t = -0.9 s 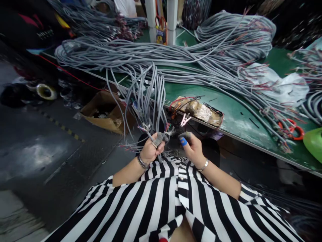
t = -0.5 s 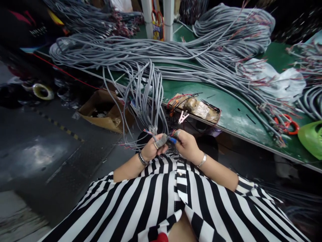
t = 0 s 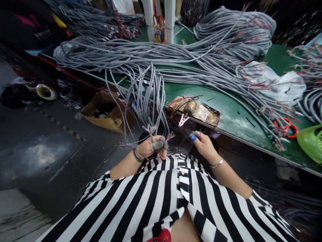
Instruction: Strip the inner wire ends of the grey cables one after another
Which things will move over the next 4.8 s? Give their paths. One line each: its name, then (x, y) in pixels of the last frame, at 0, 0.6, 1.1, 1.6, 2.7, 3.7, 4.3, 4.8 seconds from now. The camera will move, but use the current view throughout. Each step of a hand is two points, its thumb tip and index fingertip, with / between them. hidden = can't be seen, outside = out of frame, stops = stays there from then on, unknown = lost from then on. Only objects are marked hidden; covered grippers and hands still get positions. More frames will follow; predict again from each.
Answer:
grey cable with coloured inner wires: (159, 143) (166, 143) (166, 144) (158, 140) (164, 134) (172, 128) (165, 136) (171, 129)
left hand: (163, 142)/(165, 147) (172, 144)/(169, 148) (174, 146)/(168, 151) (162, 139)/(163, 141) (171, 135)/(172, 134) (180, 132)/(177, 132) (171, 138)/(171, 137) (178, 131)/(177, 130)
right hand: (191, 135)/(192, 141) (182, 143)/(177, 147) (178, 145)/(172, 145) (188, 138)/(186, 134) (191, 118)/(186, 127) (189, 113)/(183, 123) (190, 114)/(183, 125) (187, 115)/(184, 124)

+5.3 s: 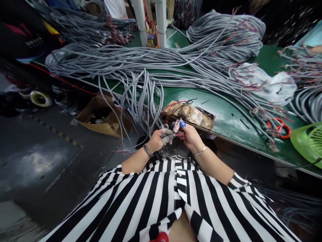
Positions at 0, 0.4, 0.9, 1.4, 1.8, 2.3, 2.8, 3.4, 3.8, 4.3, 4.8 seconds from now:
grey cable with coloured inner wires: (167, 135) (164, 140) (161, 145) (166, 147) (165, 147) (166, 148) (162, 143) (167, 133) (167, 134) (169, 135) (165, 146)
left hand: (175, 137)/(173, 137) (171, 142)/(171, 142) (170, 146)/(173, 148) (175, 152)/(171, 150) (169, 145)/(171, 148) (172, 150)/(169, 153) (166, 145)/(169, 141) (171, 134)/(172, 130) (171, 135)/(172, 132) (173, 136)/(173, 133) (169, 146)/(171, 141)
right hand: (182, 120)/(178, 129) (183, 122)/(177, 130) (177, 138)/(175, 139) (168, 146)/(171, 142) (174, 144)/(173, 143) (175, 144)/(178, 145) (183, 131)/(186, 135) (181, 119)/(179, 128) (182, 118)/(179, 127) (182, 119)/(177, 127) (186, 123)/(180, 131)

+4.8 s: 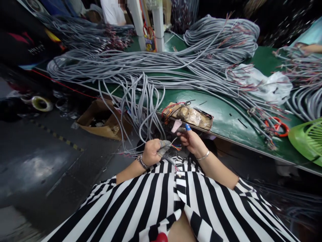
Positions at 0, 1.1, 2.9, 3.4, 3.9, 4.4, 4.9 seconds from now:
grey cable with coloured inner wires: hidden (163, 104) hidden hidden (145, 145) (159, 157) (142, 152)
left hand: (168, 147)/(171, 142) (170, 106)/(173, 106) unknown

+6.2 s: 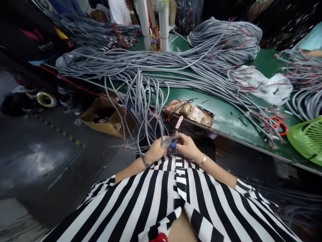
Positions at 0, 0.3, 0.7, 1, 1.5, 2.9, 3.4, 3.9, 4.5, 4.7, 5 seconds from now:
grey cable with coloured inner wires: (165, 143) (165, 143) (162, 144) (158, 140) (160, 144) (156, 142) (160, 144) (158, 143) (160, 146) (161, 147) (166, 144)
left hand: (171, 140)/(170, 146) (173, 142)/(169, 146) (168, 138)/(168, 142) (163, 135)/(165, 139) (167, 139)/(165, 143) (163, 136)/(162, 140) (167, 142)/(164, 144) (165, 140)/(164, 143) (167, 149)/(168, 153) (169, 147)/(170, 147) (171, 147)/(171, 145)
right hand: (171, 145)/(173, 141) (170, 140)/(175, 137) (173, 137)/(175, 138) (177, 139)/(180, 144) (173, 139)/(172, 142) (178, 137)/(179, 140) (172, 138)/(173, 141) (170, 139)/(170, 139) (174, 142)/(176, 145) unknown

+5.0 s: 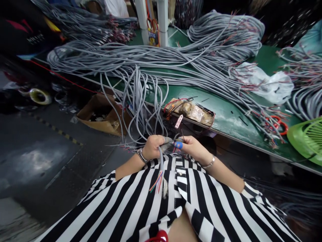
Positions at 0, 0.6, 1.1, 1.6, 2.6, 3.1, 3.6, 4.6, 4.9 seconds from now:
grey cable with coloured inner wires: (165, 144) (165, 142) (166, 130) (167, 130) (170, 133) (166, 138) (163, 135) (163, 140) (159, 142)
left hand: (170, 147)/(171, 145) (169, 145)/(170, 142) (170, 132)/(170, 128) (171, 132)/(172, 128) (172, 134)/(174, 132) (170, 141)/(171, 138) (168, 138)/(169, 134) (168, 140)/(169, 139) (167, 142)/(169, 145)
right hand: (175, 144)/(179, 148) (182, 127)/(185, 133) (181, 113)/(181, 123) (184, 118)/(181, 125) (182, 115)/(176, 121) (187, 118)/(179, 127) (182, 115)/(180, 124) (188, 122)/(182, 129) (178, 138)/(177, 137)

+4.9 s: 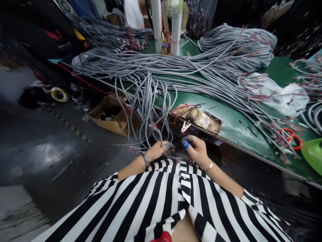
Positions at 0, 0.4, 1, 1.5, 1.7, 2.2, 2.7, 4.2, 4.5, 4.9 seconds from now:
grey cable with coloured inner wires: (164, 145) (169, 146) (174, 144) (171, 148) (165, 140) (166, 145) (169, 138) (174, 135) (170, 144) (167, 140)
left hand: (172, 146)/(174, 150) (174, 152)/(174, 151) (178, 143)/(176, 148) (173, 146)/(173, 152) (167, 136)/(170, 143) (169, 142)/(171, 149) (175, 141)/(175, 140) (181, 136)/(178, 137) (176, 144)/(175, 144) (170, 142)/(172, 138)
right hand: (183, 143)/(182, 142) (172, 142)/(174, 141) (184, 139)/(184, 139) (178, 145)/(180, 147) (184, 139)/(187, 145) (176, 144)/(174, 146) (196, 126)/(193, 134) (190, 120)/(185, 129) unknown

